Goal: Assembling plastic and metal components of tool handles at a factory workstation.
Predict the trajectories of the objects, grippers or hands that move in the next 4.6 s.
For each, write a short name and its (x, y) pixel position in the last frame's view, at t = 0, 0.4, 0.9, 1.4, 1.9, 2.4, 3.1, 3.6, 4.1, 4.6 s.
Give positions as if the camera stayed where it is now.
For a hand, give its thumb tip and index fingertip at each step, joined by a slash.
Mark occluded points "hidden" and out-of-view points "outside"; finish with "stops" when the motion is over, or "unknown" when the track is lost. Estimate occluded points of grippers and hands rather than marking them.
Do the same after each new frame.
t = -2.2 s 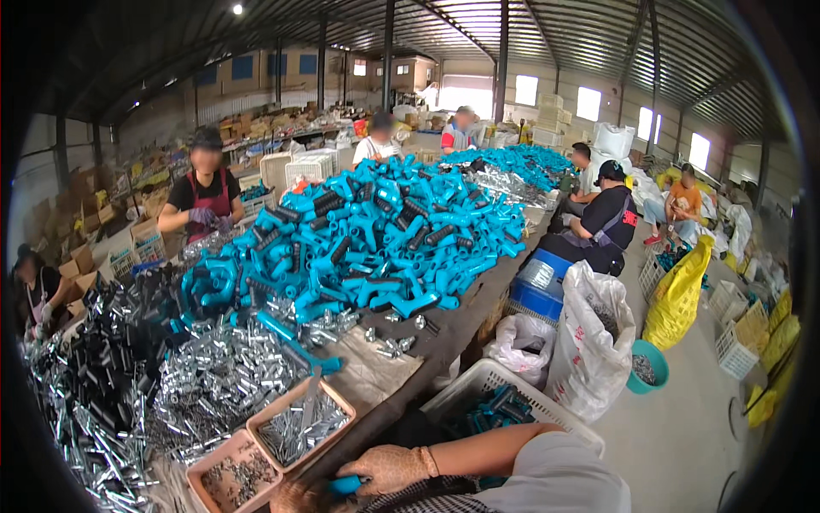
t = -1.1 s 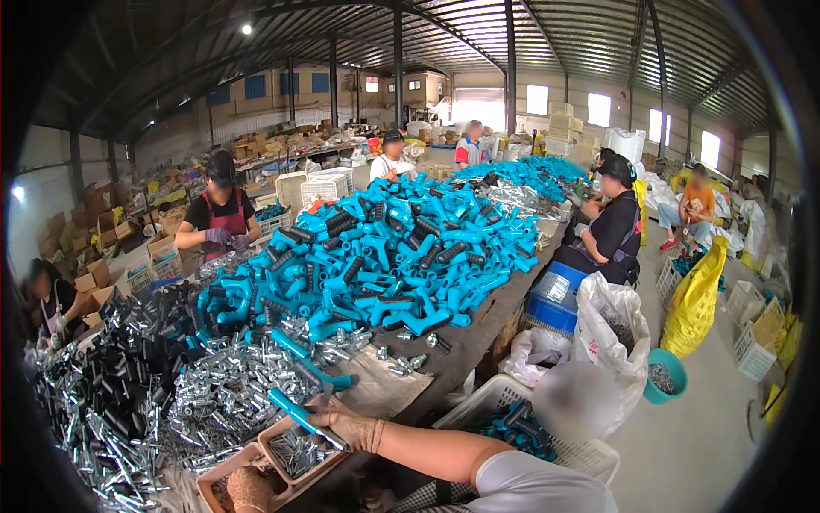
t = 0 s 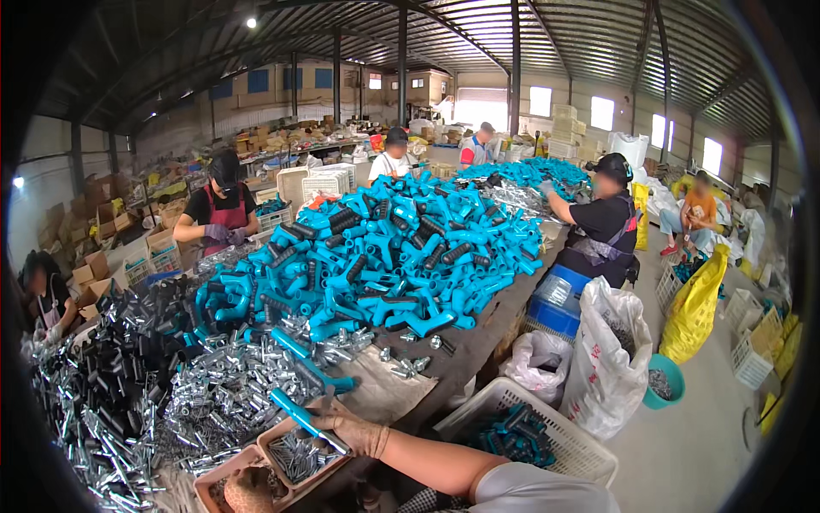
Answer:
teal barrel with metal tube: (302, 417) (303, 420) (321, 409) (303, 421) (317, 416) (353, 509) outside outside outside outside
left hand: (262, 475)/(259, 474) (255, 472)/(251, 466) (273, 472)/(264, 463) (270, 478)/(260, 475) (268, 472)/(262, 464) (321, 505)/(322, 499) outside outside outside outside/(351, 506)
right hand: (307, 418)/(300, 412) (310, 421)/(304, 412) (325, 411)/(318, 403) (311, 420)/(306, 410) (321, 419)/(315, 413) (345, 499)/(331, 505) outside outside outside outside/(341, 502)

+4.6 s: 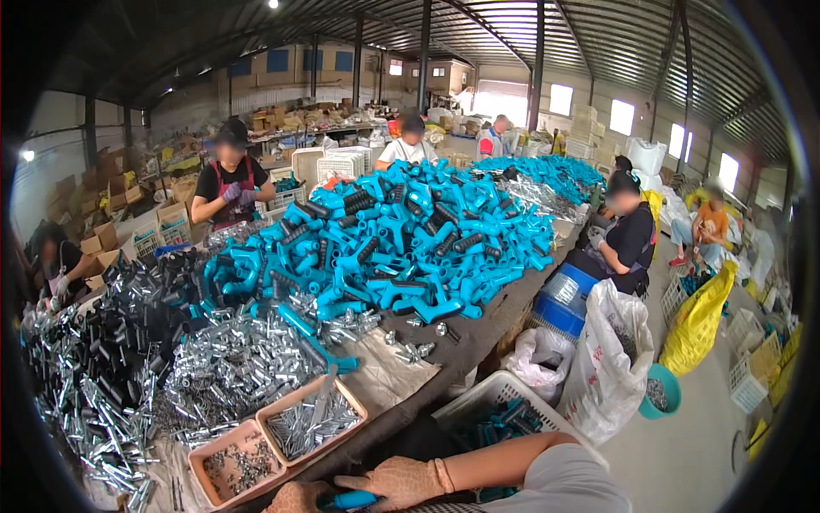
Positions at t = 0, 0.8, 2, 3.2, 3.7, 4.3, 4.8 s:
teal barrel with metal tube: (354, 499) (350, 392) (349, 365) (337, 372) (352, 367) (329, 453) (327, 483)
black ribbed grip sleeve: hidden hidden hidden hidden (165, 376) (229, 422) (280, 457)
left hand: (343, 505)/(344, 484) (318, 439)/(296, 421) (325, 446)/(309, 453) (154, 378)/(154, 353) (167, 371)/(160, 362) (211, 426)/(218, 400) (271, 460)/(268, 430)
right hand: (367, 502)/(334, 479) (359, 391)/(342, 397) (355, 365)/(342, 371) (350, 370)/(338, 377) (360, 365)/(346, 365) (355, 448)/(329, 466) (340, 473)/(311, 479)

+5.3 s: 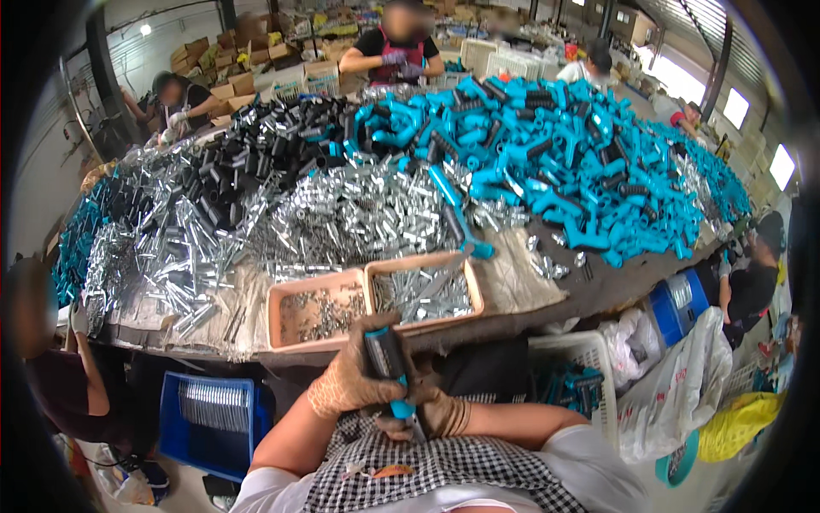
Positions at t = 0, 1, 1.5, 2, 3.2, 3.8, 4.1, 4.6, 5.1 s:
teal barrel with metal tube: (400, 400) (404, 402) (416, 398) (407, 401) (406, 399) (416, 397) (372, 376) (351, 352) (358, 357)
black ribbed grip sleeve: (384, 355) (386, 354) (406, 347) (393, 354) (391, 352) (421, 348) (376, 340) (362, 331) (368, 338)
flat metal file: (445, 273) (458, 224) (437, 340) (409, 351) (453, 349) (499, 258) (487, 267) stops
left hand: (406, 397)/(393, 315) (408, 385)/(399, 320) (421, 377)/(412, 320) (416, 373)/(406, 321) (406, 371)/(398, 320) (420, 371)/(439, 362) (401, 361)/(403, 351) (389, 352)/(379, 341) (389, 361)/(381, 351)
right hand: (410, 395)/(371, 388) (463, 248)/(460, 244) (439, 363)/(429, 332) (424, 377)/(413, 352) (461, 370)/(453, 349) (503, 267)/(507, 248) (547, 120)/(541, 111) (376, 201)/(378, 199) (413, 190)/(408, 179)

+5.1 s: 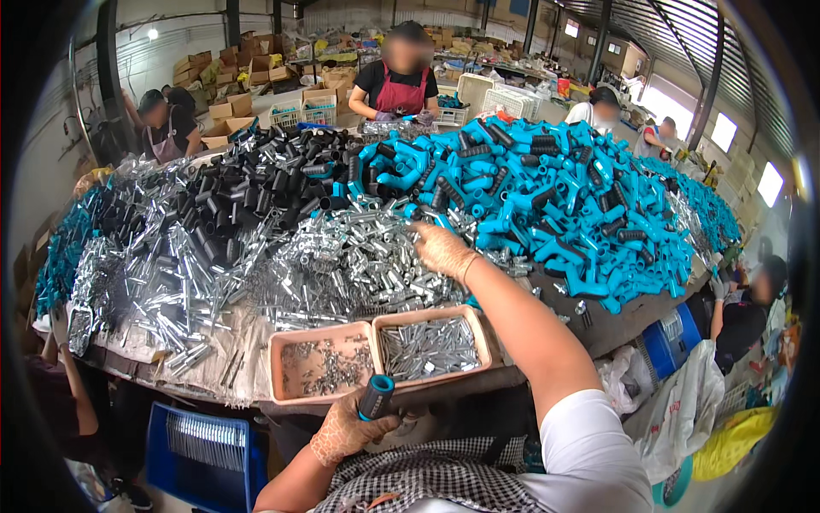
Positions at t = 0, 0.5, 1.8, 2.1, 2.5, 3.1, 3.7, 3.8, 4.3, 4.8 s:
teal barrel with metal tube: (365, 417) (351, 431) (379, 431) (365, 431) (377, 425) (372, 464) (347, 401) (376, 436) (364, 432) (350, 428)
black ribbed grip sleeve: (375, 398) (361, 413) (396, 418) (379, 416) (395, 421) (395, 462) (368, 395) (397, 437) (373, 409) (363, 414)
teal pistol handle with black grip: hidden hidden (470, 288) (489, 229) (491, 383) (446, 429) (426, 403) (446, 421) (429, 412) (410, 380)
left hand: (398, 421)/(388, 410) (385, 433)/(367, 417) (406, 433)/(390, 402) (396, 433)/(376, 404) (392, 433)/(379, 408) (396, 484)/(387, 475) (367, 397)/(358, 385) (399, 429)/(397, 402) (387, 427)/(383, 416) (400, 431)/(393, 411)
right hand: (417, 244)/(411, 232) (423, 268)/(409, 254) (465, 290)/(455, 286) (492, 244)/(499, 233) (493, 399)/(473, 373) (450, 460)/(433, 452) (471, 435)/(459, 383) (480, 370)/(460, 349) (474, 427)/(448, 391) (472, 390)/(443, 367)

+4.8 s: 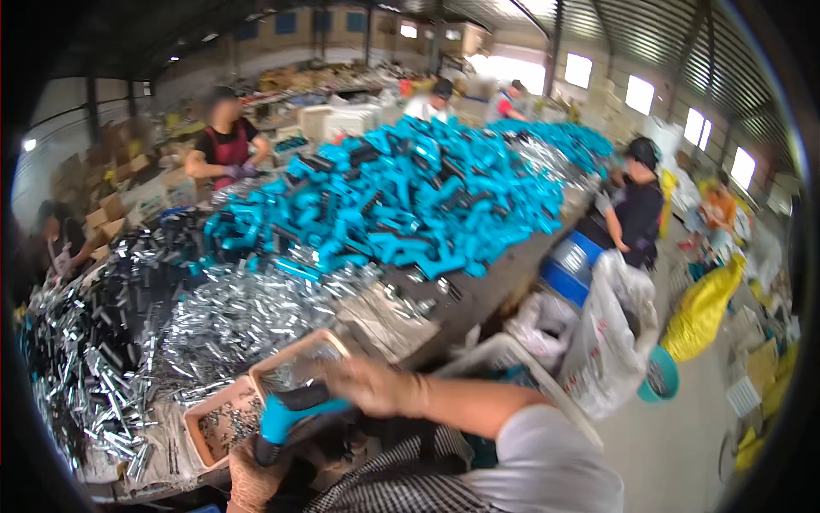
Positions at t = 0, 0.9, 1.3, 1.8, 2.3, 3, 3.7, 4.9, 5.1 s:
teal barrel with metal tube: (263, 464) (253, 470) (217, 428) (293, 478) (313, 474) (338, 470) (340, 478) (338, 472) (335, 469)
black ribbed grip sleeve: (268, 449) (279, 471) (248, 466) hidden hidden hidden hidden hidden hidden
teal pistol handle with black grip: (295, 408) (325, 470) (290, 494) hidden hidden hidden hidden hidden hidden
chrome nozzle tip: hidden hidden hidden (351, 270) (314, 460) (344, 456) (346, 465) (344, 459) (340, 456)
left hand: (305, 454)/(294, 439) (259, 457)/(251, 437) (184, 416)/(214, 399) (305, 471)/(310, 472) (326, 470)/(330, 463) (351, 475)/(343, 467) (354, 480)/(345, 465) (353, 476)/(344, 460) (350, 476)/(339, 460)
right hand: (322, 398)/(290, 385) (340, 484)/(297, 455) (318, 493)/(273, 460) (354, 289)/(354, 271) (341, 463)/(325, 463) (340, 473)/(336, 454) (343, 475)/(355, 452) (345, 477)/(352, 448) (341, 475)/(343, 450)

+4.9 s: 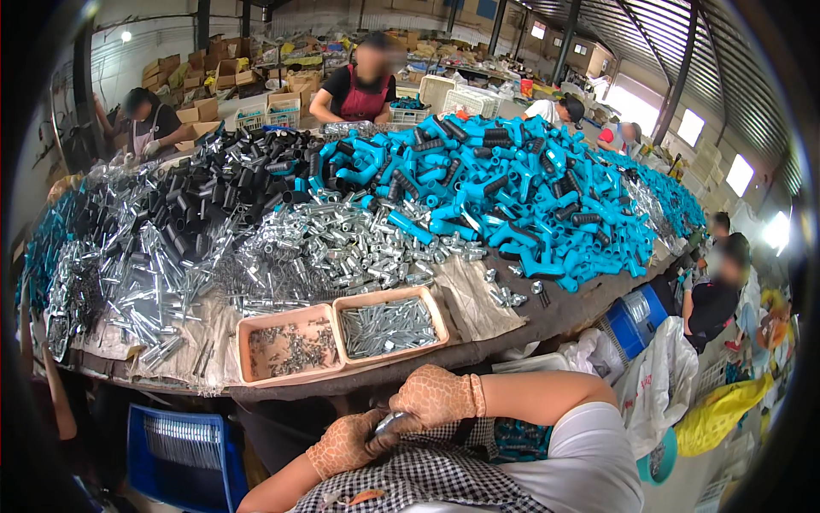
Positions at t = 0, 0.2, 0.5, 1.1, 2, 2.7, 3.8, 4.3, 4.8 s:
teal barrel with metal tube: (382, 430) (381, 426) (385, 427) (380, 425) (363, 385) hidden (374, 429) (377, 434) (374, 436)
chrome nozzle tip: (396, 418) (396, 414) (398, 417) (387, 418) (369, 373) hidden (382, 420) (383, 426) (382, 429)
left hand: (399, 438)/(389, 419) (397, 436)/(386, 417) (403, 435)/(389, 427) (396, 427)/(395, 414) (375, 384)/(373, 382) (374, 414)/(376, 404) (390, 427)/(389, 417) (399, 433)/(393, 422) (400, 437)/(387, 427)
right hand: (392, 436)/(406, 410) (391, 433)/(398, 410) (396, 429)/(409, 410) (399, 428)/(395, 411) (669, 264)/(669, 268) (373, 415)/(379, 396) (396, 434)/(383, 411) (392, 428)/(398, 411) (393, 428)/(403, 410)

